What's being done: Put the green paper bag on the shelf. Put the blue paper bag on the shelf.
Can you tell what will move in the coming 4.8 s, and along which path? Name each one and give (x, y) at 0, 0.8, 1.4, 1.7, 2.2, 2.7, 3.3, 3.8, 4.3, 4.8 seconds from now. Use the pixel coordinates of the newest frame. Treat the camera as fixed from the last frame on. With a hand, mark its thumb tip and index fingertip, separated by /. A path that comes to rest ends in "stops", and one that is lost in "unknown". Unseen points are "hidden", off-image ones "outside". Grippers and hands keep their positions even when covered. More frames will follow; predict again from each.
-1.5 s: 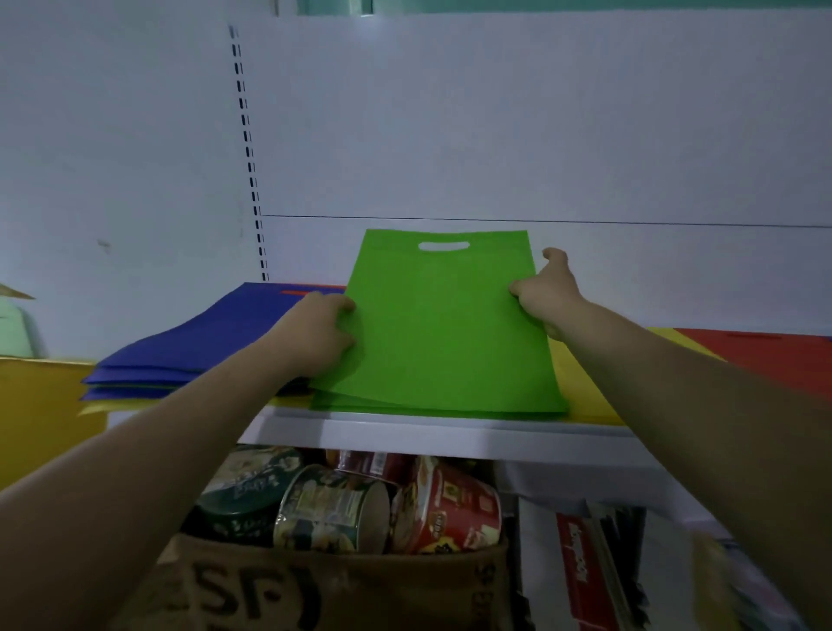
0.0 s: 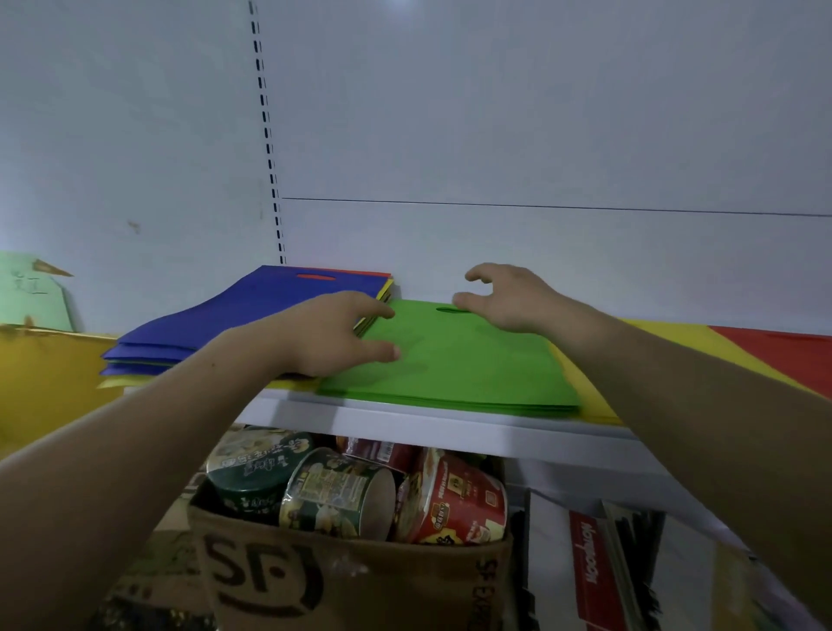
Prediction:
blue bag with cut-out handle: (254, 310) (254, 310) (317, 316) (314, 318) (324, 318) (328, 278) (311, 243) (356, 237) (664, 265) outside
left hand: (401, 350)/(395, 307) (188, 322)/(203, 284) (186, 311)/(201, 298) (190, 329)/(203, 319) (197, 326)/(208, 322) (194, 318)/(198, 291) (129, 262)/(128, 218) (144, 275)/(144, 220) (427, 327)/(438, 240) outside
right hand: (451, 293)/(465, 272) (257, 278)/(291, 257) (301, 303)/(348, 292) (307, 314)/(352, 302) (350, 311)/(353, 306) (338, 255)/(337, 246) (326, 203)/(325, 212) (380, 214)/(372, 219) outside unknown

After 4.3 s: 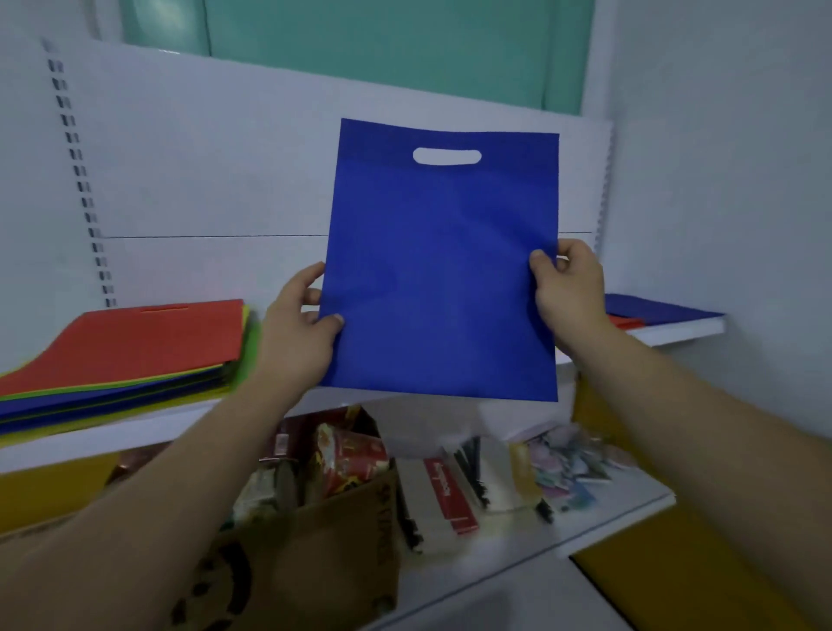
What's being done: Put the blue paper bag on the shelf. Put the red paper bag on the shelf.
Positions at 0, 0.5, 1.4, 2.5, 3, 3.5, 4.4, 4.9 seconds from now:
blue bag with cut-out handle: (442, 264) (646, 276) (619, 266) (606, 322) (601, 322) (579, 314) (579, 314) hidden
left hand: (331, 311)/(328, 258) (553, 305)/(556, 265) (586, 279)/(581, 254) (662, 320)/(616, 311) (663, 324)/(622, 313) (657, 311)/(619, 294) (491, 319)/(446, 288) (344, 335)/(296, 305)
right hand: (539, 247)/(540, 246) (764, 264)/(775, 244) (693, 243)/(694, 230) (645, 305)/(642, 308) (639, 303)/(641, 306) (622, 286)/(616, 283) (448, 278)/(441, 266) (310, 291)/(310, 278)

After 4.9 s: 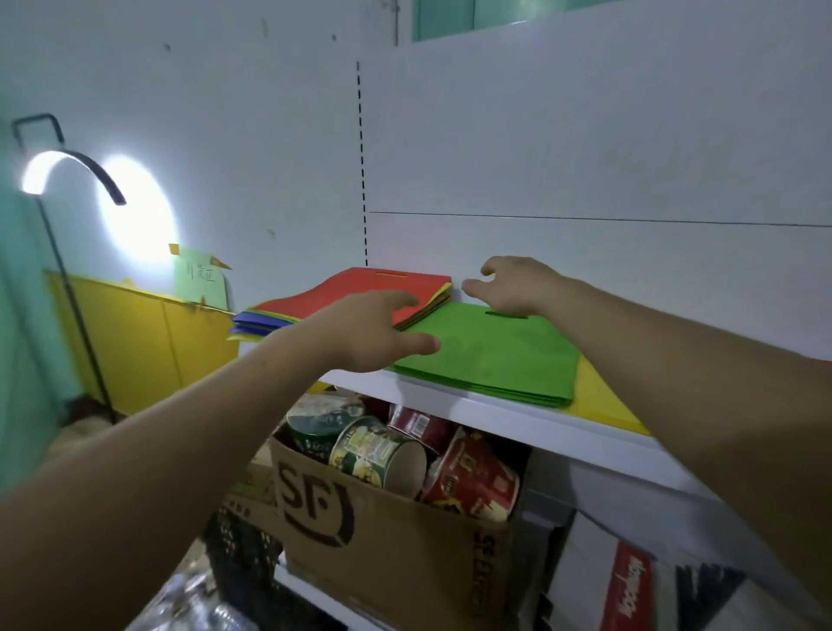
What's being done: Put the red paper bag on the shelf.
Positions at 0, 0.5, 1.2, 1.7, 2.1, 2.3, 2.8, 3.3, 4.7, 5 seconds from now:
red bag with cut-out handle: (358, 291) (358, 291) (331, 294) (336, 296) (342, 292) (344, 289) (340, 259) (339, 251) outside hidden
left hand: (443, 339)/(422, 292) (373, 294)/(364, 261) (303, 295)/(311, 282) (305, 305)/(311, 299) (306, 305)/(313, 300) (308, 304)/(313, 299) (305, 291)/(307, 279) (291, 265)/(292, 233) (784, 403)/(828, 308) outside
right hand: (461, 279)/(484, 265) (406, 265)/(428, 255) (392, 293)/(429, 289) (400, 302)/(433, 284) (424, 291)/(437, 277) (423, 286)/(433, 276) (413, 247)/(414, 249) (423, 232)/(424, 234) unknown

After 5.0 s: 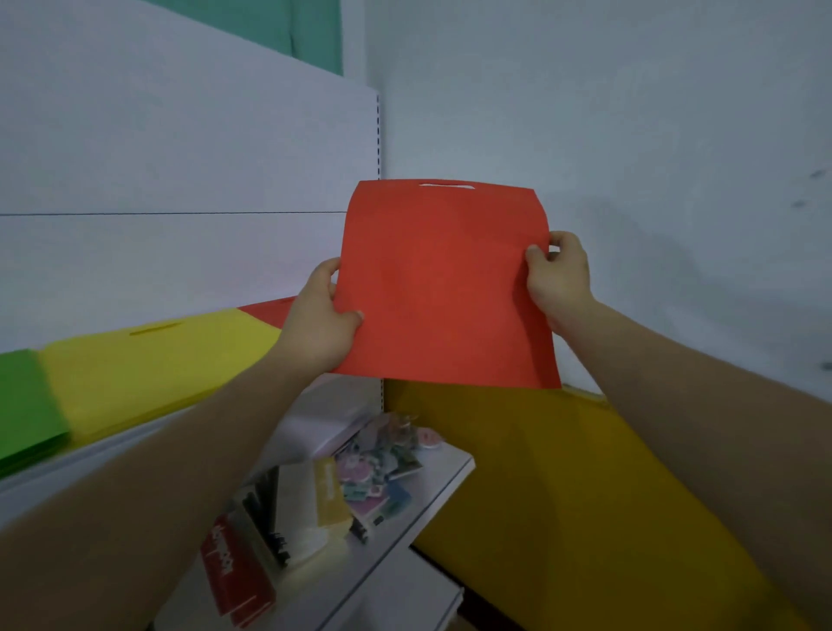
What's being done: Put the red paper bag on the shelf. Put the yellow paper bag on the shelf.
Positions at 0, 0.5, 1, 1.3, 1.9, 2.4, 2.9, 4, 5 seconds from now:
red bag with cut-out handle: (445, 284) (407, 257) (322, 273) (300, 313) (305, 331) (308, 330) (291, 313) stops
left hand: (358, 304)/(352, 254) (340, 266)/(333, 227) (301, 284)/(282, 250) (300, 314)/(274, 289) (360, 334)/(329, 323) (358, 337)/(330, 324) (335, 321)/(300, 307) unknown
right hand: (536, 244)/(538, 237) (473, 218)/(479, 208) (389, 226)/(388, 219) (363, 254)/(360, 248) (353, 300)/(351, 297) (355, 303)/(354, 305) (337, 290)/(333, 286) outside outside

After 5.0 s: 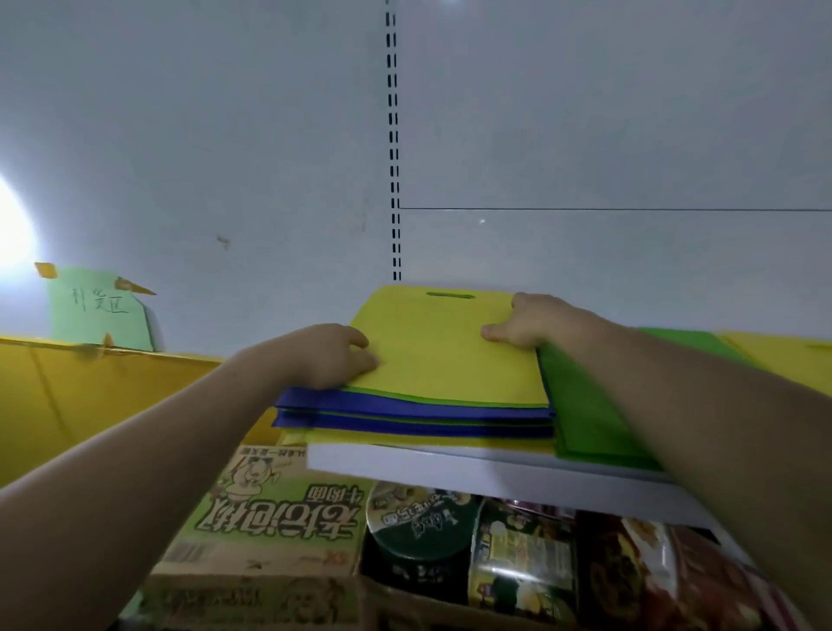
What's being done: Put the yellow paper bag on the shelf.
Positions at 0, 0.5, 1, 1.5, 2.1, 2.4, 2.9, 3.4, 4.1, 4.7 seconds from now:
yellow bag with cut-out handle: (442, 346) (457, 336) (457, 259) (520, 273) outside outside outside (786, 361) (743, 397) (735, 393)
left hand: (379, 351)/(366, 337) (390, 356)/(373, 346) (370, 326)/(341, 275) (378, 295)/(377, 242) (779, 347)/(752, 266) outside outside outside outside outside
right hand: (479, 326)/(518, 303) (522, 293)/(532, 288) (526, 214)/(528, 203) (609, 222)/(620, 227) outside outside outside outside outside outside

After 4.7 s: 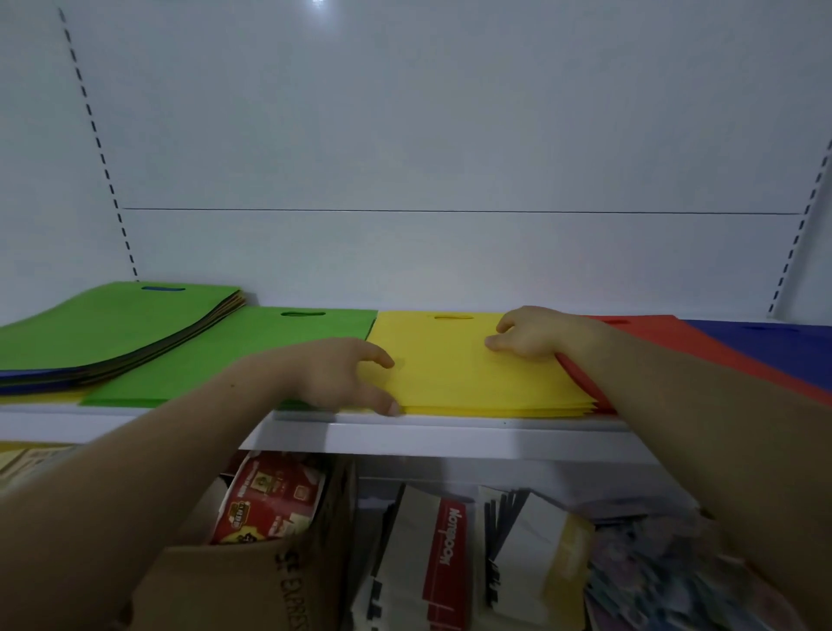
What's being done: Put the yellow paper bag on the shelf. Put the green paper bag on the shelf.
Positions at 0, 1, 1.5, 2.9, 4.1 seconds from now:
yellow bag with cut-out handle: (465, 363) (458, 339) stops
green bag with cut-out handle: (110, 325) (110, 325) (87, 328) (122, 261) (281, 346)
left hand: (401, 405)/(399, 358) outside outside outside (149, 349)/(166, 326)
right hand: (482, 338)/(498, 326) (131, 320)/(177, 300) (114, 309)/(162, 288) (158, 207)/(158, 201) (344, 296)/(353, 280)

